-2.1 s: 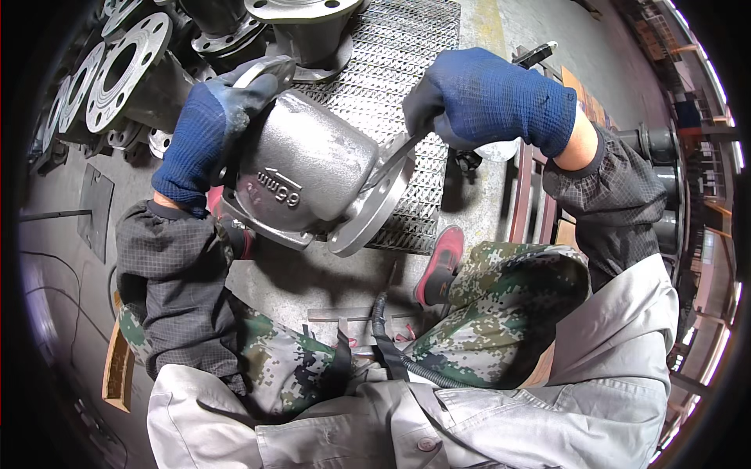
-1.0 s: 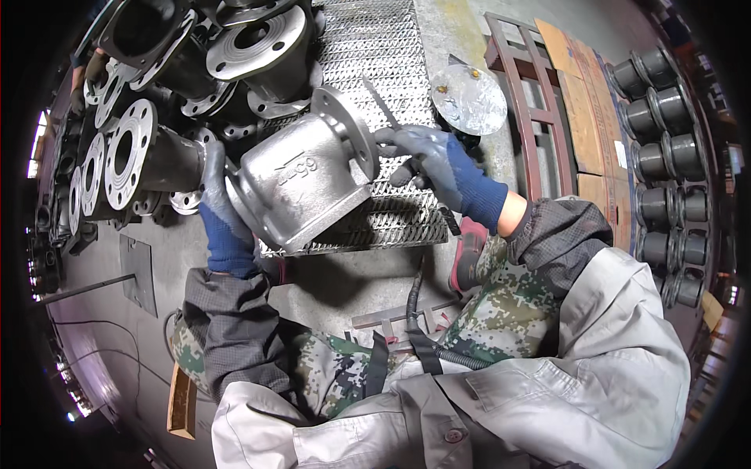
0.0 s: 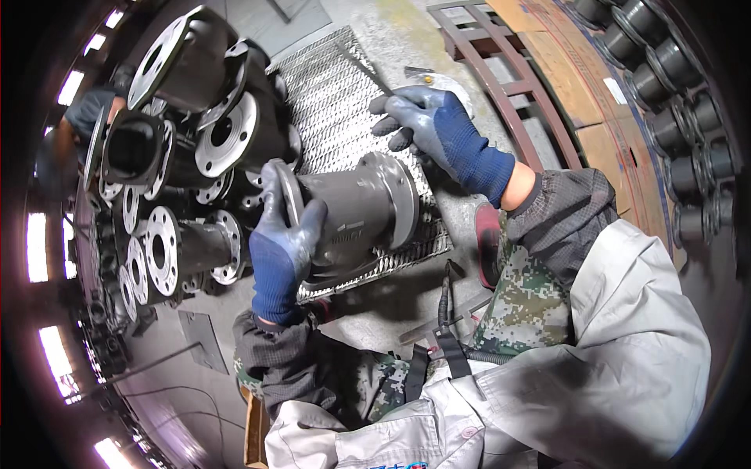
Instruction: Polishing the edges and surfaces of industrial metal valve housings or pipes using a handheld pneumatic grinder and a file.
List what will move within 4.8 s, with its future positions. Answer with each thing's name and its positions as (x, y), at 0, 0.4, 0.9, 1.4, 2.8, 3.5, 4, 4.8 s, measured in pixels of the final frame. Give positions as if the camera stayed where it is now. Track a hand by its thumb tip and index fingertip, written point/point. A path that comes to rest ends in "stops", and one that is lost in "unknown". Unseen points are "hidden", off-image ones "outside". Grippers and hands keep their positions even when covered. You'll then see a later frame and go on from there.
grey flanged metal valve housing: (343, 220) (356, 235) (347, 247) (343, 265) (380, 235) (337, 240) (438, 190) (651, 148)
long flat metal file: (393, 100) (420, 119) (391, 150) (370, 213) (403, 138) hidden hidden hidden
left hand: (320, 203)/(277, 168) (381, 298)/(383, 268) (229, 250)/(244, 228) (253, 234)/(300, 216) (314, 219)/(332, 212) (264, 221)/(286, 211) (387, 188)/(379, 156) (651, 191)/(645, 148)
right hand: (389, 99)/(373, 107) (395, 121)/(386, 132) (387, 173)/(387, 172) (367, 222)/(362, 222) (403, 154)/(402, 152) (357, 184)/(356, 180) (462, 132)/(459, 137) (666, 185)/(665, 187)

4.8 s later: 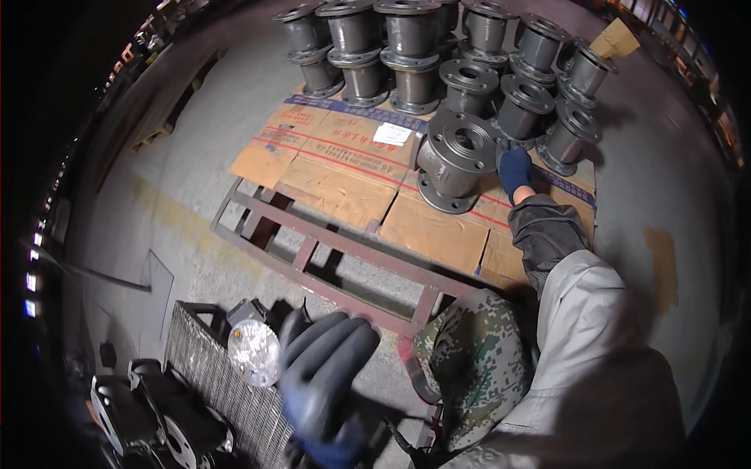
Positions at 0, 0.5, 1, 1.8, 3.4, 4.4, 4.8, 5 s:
grey flanged metal valve housing: (123, 413) (123, 413) (123, 413) (118, 409) (286, 467) outside outside (312, 461)
long flat metal file: hidden hidden (411, 219) (217, 422) hidden (249, 430) (255, 425) (257, 416)
right hand: (501, 152)/(503, 152) (491, 226)/(488, 232) (400, 190)/(396, 196) (221, 430)/(214, 417) (236, 377)/(231, 374) (245, 442)/(262, 441) (254, 438)/(266, 435) (263, 432)/(266, 423)

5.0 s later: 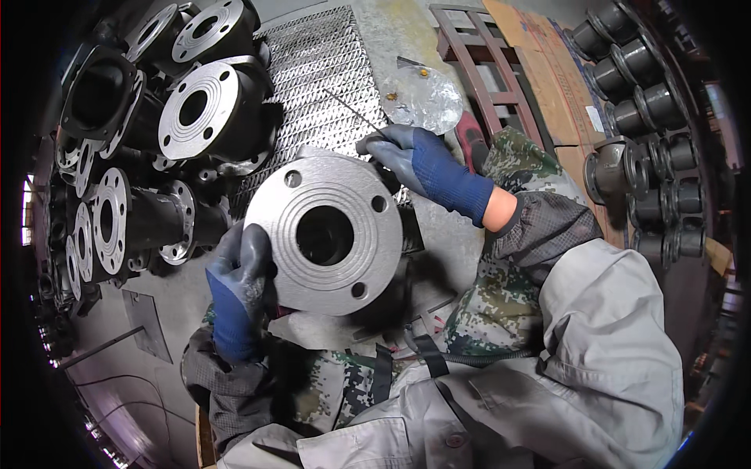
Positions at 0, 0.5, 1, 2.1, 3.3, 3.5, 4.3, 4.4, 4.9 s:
grey flanged metal valve housing: (329, 232) (341, 220) (349, 236) (336, 327) (294, 304) (289, 320) (285, 338) stops
long flat metal file: (378, 132) (408, 133) (384, 155) (339, 199) (453, 202) (460, 200) (471, 193) stops
left hand: (255, 232)/(257, 219) (327, 230)/(326, 210) (263, 250)/(266, 229) (289, 307)/(253, 266) (293, 289)/(248, 258) (303, 284)/(250, 259) (313, 277)/(252, 254) stops
right hand: (368, 149)/(366, 149) (392, 143)/(384, 155) (371, 187)/(358, 184) (333, 216)/(315, 233) (459, 209)/(427, 196) (461, 208)/(426, 195) (458, 202)/(424, 195) (460, 204)/(424, 197) (450, 209)/(423, 203)

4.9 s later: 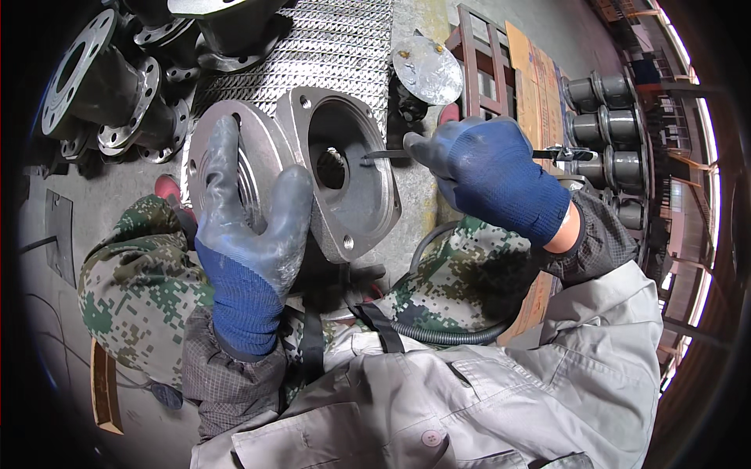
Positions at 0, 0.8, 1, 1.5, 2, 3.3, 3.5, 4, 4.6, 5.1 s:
long flat metal file: (469, 154) (475, 201) (464, 199) (468, 192) (448, 130) (420, 98) (446, 84) (421, 156) (461, 160) (460, 176)
left hand: (289, 173)/(225, 126) (302, 178)/(243, 120) (288, 178)/(227, 121) (294, 177)/(233, 120) (288, 175)/(226, 123) (295, 175)/(236, 121) (297, 178)/(237, 119) (290, 179)/(245, 126) (298, 177)/(237, 120) (299, 171)/(234, 119)
right hand: (445, 160)/(420, 145) (440, 223)/(429, 196) (436, 214)/(425, 188) (442, 194)/(432, 167) (448, 153)/(430, 119) (371, 122)/(416, 90) (418, 97)/(446, 76) (419, 169)/(400, 128) (418, 163)/(405, 148) (405, 186)/(401, 168)

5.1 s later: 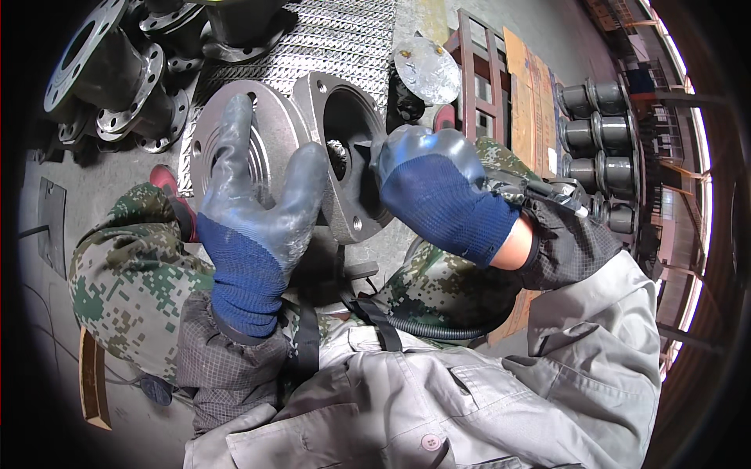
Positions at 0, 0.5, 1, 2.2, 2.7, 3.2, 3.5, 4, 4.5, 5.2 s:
grey flanged metal valve housing: (305, 158) (301, 160) (303, 162) (245, 193) (250, 180) (251, 176) (264, 177) (277, 169) (286, 161) (285, 163)
long flat metal file: (458, 170) (456, 168) (459, 171) (413, 107) (433, 107) (347, 157) (396, 173) (427, 121) (421, 119) (439, 142)
left hand: (304, 156)/(241, 102) (297, 159)/(237, 100) (303, 161)/(240, 105) (138, 202)/(168, 171) (145, 192)/(175, 167) (156, 182)/(184, 153) (145, 194)/(172, 162) (171, 163)/(198, 146) (202, 159)/(210, 142) (167, 161)/(203, 139)
right hand: (404, 178)/(400, 161) (408, 167)/(408, 153) (420, 171)/(402, 161) (419, 124)/(403, 95) (441, 123)/(415, 109) (347, 163)/(330, 156) (387, 150)/(375, 138) (428, 128)/(424, 106) (422, 126)/(417, 105) (426, 105)/(417, 92)

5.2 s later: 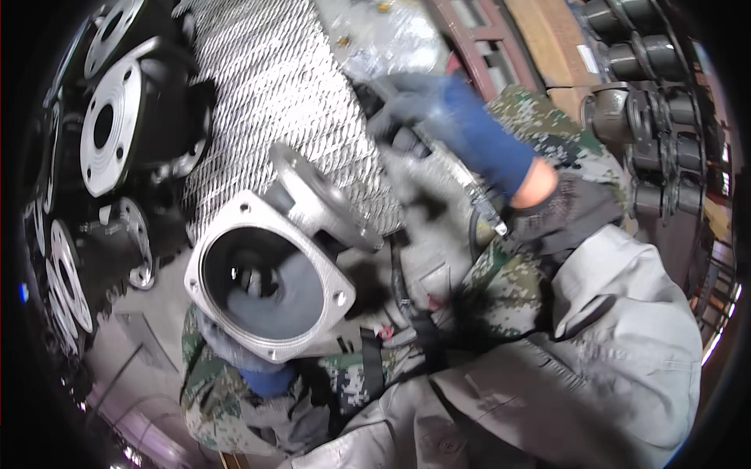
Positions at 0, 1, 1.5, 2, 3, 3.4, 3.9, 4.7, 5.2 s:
grey flanged metal valve housing: (282, 260) (279, 259) (270, 264) (277, 261) (269, 262) (266, 261) (308, 250) (286, 259) (317, 221)
long flat metal file: (434, 143) (360, 323) (359, 324) (353, 321) (371, 349) (341, 317) (392, 214) (461, 165) (450, 150)
left hand: (193, 315)/(207, 269) (192, 289)/(206, 256) (179, 304)/(199, 255) (187, 295)/(205, 254) (190, 296)/(201, 267) (201, 291)/(200, 257) (161, 347)/(151, 308) (256, 329)/(257, 313) (152, 329)/(150, 300)
right hand: (391, 110)/(377, 87) (302, 315)/(277, 304) (310, 314)/(293, 305) (315, 320)/(306, 306) (310, 324)/(295, 329) (378, 301)/(339, 290) (394, 245)/(358, 236) (523, 218)/(473, 202) (498, 191)/(439, 174)

